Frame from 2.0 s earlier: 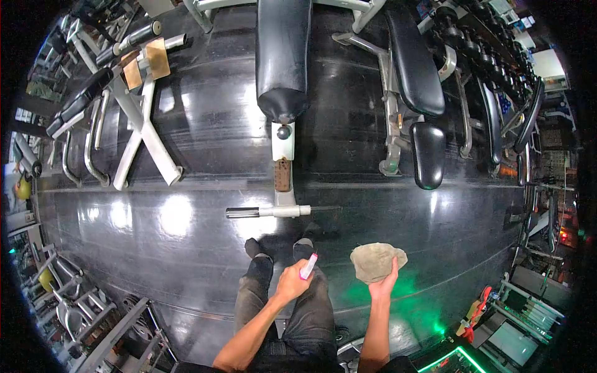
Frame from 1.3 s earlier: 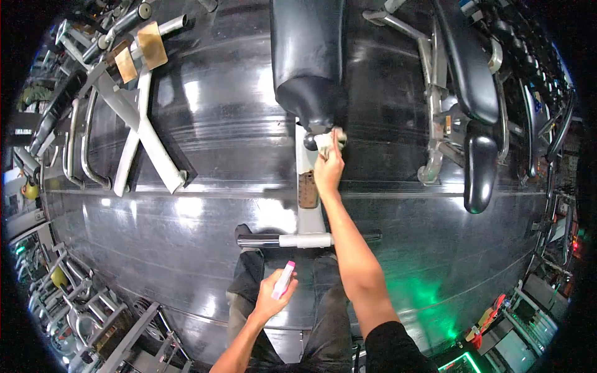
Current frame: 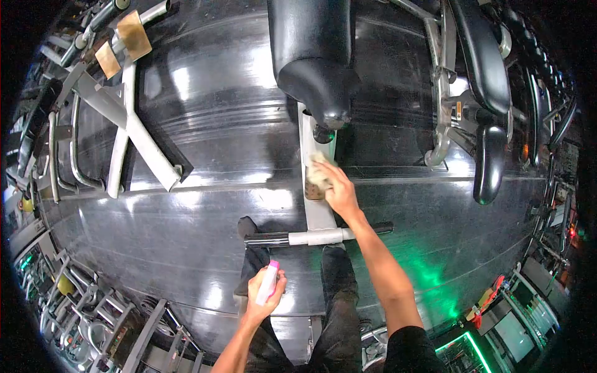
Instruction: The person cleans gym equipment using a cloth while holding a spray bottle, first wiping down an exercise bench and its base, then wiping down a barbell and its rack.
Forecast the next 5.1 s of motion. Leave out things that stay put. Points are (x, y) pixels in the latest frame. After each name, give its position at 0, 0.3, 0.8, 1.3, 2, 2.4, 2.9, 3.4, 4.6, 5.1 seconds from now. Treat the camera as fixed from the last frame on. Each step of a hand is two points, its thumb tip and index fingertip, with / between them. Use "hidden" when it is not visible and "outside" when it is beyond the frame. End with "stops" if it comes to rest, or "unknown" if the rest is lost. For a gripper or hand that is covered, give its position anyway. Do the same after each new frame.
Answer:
beige cleaning cloth: (319, 171) (294, 114) (377, 139) (335, 156) (331, 140) (321, 168) (300, 119) (340, 172) (341, 168) (332, 140)
pink and white spray bottle: (268, 283) (250, 280) (246, 281) (261, 275) (256, 278) (268, 291) (252, 292) (246, 289) (277, 291) (267, 297)
left hand: (284, 279)/(281, 274) (267, 276)/(264, 271) (263, 274)/(260, 271) (280, 268)/(276, 263) (274, 272)/(271, 267) (280, 282)/(277, 278) (265, 282)/(260, 276) (261, 277)/(256, 272) (295, 279)/(290, 274) (283, 285)/(280, 280)
right hand: (328, 182)/(318, 166) (290, 141)/(286, 127) (369, 143)/(371, 141) (338, 176)/(330, 160) (328, 150)/(332, 131) (322, 175)/(322, 160) (296, 149)/(295, 133) (353, 174)/(349, 163) (344, 169)/(345, 160) (328, 166)/(323, 148)

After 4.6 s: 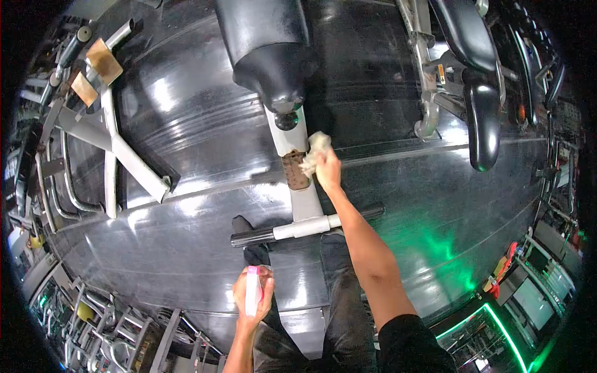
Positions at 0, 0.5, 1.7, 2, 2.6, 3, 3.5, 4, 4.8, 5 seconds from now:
beige cleaning cloth: (315, 153) (298, 126) (245, 225) (242, 231) (255, 239) (266, 220) (213, 277) (261, 240) (261, 240) (286, 239)
pink and white spray bottle: (252, 291) (244, 297) (188, 313) (197, 318) (223, 333) (215, 328) (197, 328) (206, 331) (208, 330) (213, 328)
left hand: (270, 277)/(264, 272) (259, 283)/(254, 279) (198, 307)/(195, 302) (208, 313)/(203, 308) (233, 327)/(228, 322) (227, 324)/(223, 319) (209, 324)/(206, 320) (219, 328)/(214, 322) (221, 327)/(216, 320) (224, 325)/(220, 319)
right hand: (319, 153)/(319, 143) (299, 153)/(290, 135) (242, 248)/(233, 238) (258, 254)/(246, 247) (271, 261)/(261, 256) (268, 243)/(277, 234) (234, 275)/(235, 263) (262, 240)/(265, 225) (270, 246)/(261, 236) (307, 244)/(301, 232)

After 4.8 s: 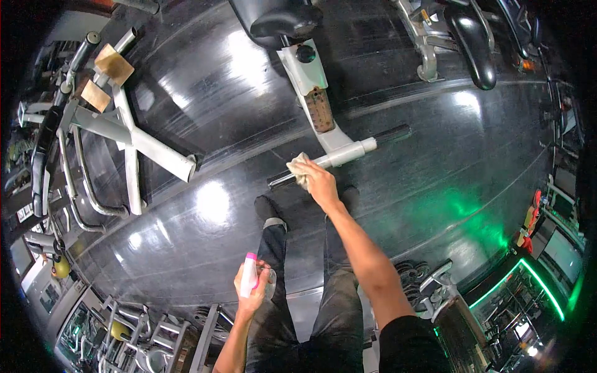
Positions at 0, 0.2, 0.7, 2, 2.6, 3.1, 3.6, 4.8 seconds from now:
beige cleaning cloth: (300, 170) (326, 158) (305, 164) (398, 125) (411, 121) (375, 125) (332, 131) (386, 205)
pink and white spray bottle: (252, 277) (258, 275) (271, 272) (308, 247) (330, 240) (323, 223) (306, 223) (325, 267)
left hand: (267, 270)/(261, 263) (271, 268)/(266, 261) (287, 265)/(281, 257) (324, 241)/(318, 233) (346, 233)/(342, 227) (341, 218)/(337, 211) (321, 217)/(315, 210) (345, 260)/(339, 247)
right hand: (310, 175)/(299, 164) (348, 161)/(339, 147) (311, 179)/(302, 169) (391, 139)/(385, 127) (410, 138)/(405, 126) (388, 128)/(379, 116) (337, 133)/(336, 134) (395, 200)/(387, 189)

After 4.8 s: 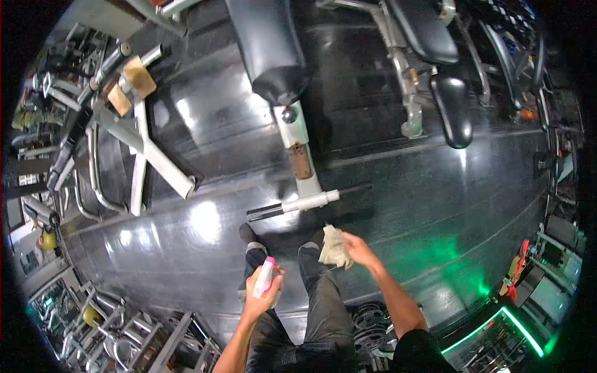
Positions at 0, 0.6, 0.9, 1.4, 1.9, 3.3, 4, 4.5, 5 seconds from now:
beige cleaning cloth: (334, 247) (462, 276) (515, 291) (564, 213) (563, 106) hidden hidden hidden hidden
pink and white spray bottle: (265, 280) (374, 362) (457, 348) (563, 218) hidden hidden hidden hidden hidden
left hand: (280, 278)/(277, 269) (387, 358)/(402, 342) (458, 343)/(494, 318) (562, 226)/(567, 207) unknown
right hand: (343, 244)/(337, 234) (477, 284)/(470, 269) (527, 295)/(521, 278) (568, 223)/(566, 203) unknown

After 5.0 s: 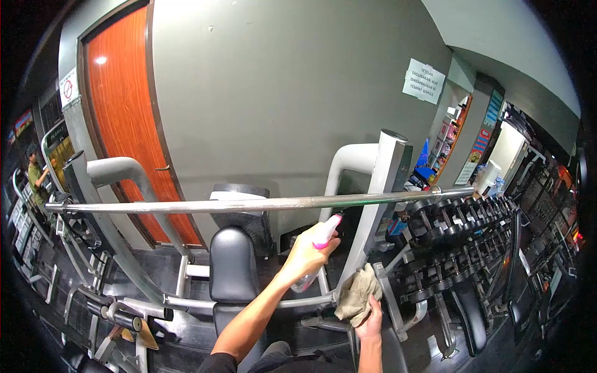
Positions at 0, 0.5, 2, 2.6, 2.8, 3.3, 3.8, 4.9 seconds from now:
beige cleaning cloth: (358, 294) (394, 199) (303, 190) (266, 223) (266, 235) (278, 221) (399, 211) (364, 189)
pink and white spray bottle: (320, 243) (292, 260) (261, 316) (250, 325) (252, 325) (251, 323) (259, 316) (249, 316)
left hand: (336, 242)/(334, 235) (306, 260)/(305, 236) (274, 312)/(269, 298) (261, 321)/(254, 306) (262, 322)/(254, 306) (262, 319)/(255, 304) (270, 312)/(266, 300) (259, 312)/(256, 304)
right hand: (371, 294)/(366, 281) (376, 215)/(376, 215) (303, 204)/(294, 189) (271, 238)/(260, 230) (274, 237)/(272, 218) (293, 221)/(288, 214) (395, 213)/(405, 199) (362, 194)/(365, 186)

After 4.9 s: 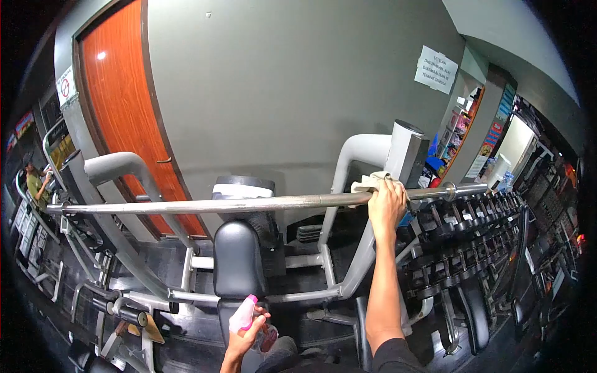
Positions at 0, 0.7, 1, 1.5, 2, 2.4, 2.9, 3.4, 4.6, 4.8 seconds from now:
beige cleaning cloth: (377, 186) (295, 224) (327, 219) (300, 201) (303, 204) (403, 212) (351, 195) (391, 192) (239, 199) (292, 196)
pink and white spray bottle: (252, 322) (249, 320) (242, 325) (239, 321) (238, 319) (251, 313) (255, 318) (255, 321) (240, 329) (241, 329)
left hand: (263, 317)/(260, 309) (260, 315)/(256, 307) (252, 321)/(246, 311) (250, 317)/(245, 307) (248, 314)/(242, 304) (263, 309)/(259, 298) (266, 313)/(263, 304) (265, 317)/(262, 306) (251, 323)/(246, 314) (251, 322)/(246, 313)
right hand: (374, 191)/(378, 182) (305, 240)/(297, 230) (350, 216)/(340, 207) (320, 203)/(301, 194) (318, 207)/(307, 201) (401, 215)/(406, 205) (356, 219)/(358, 204) (391, 200)/(393, 187) (247, 195)/(240, 193) (300, 191)/(291, 194)

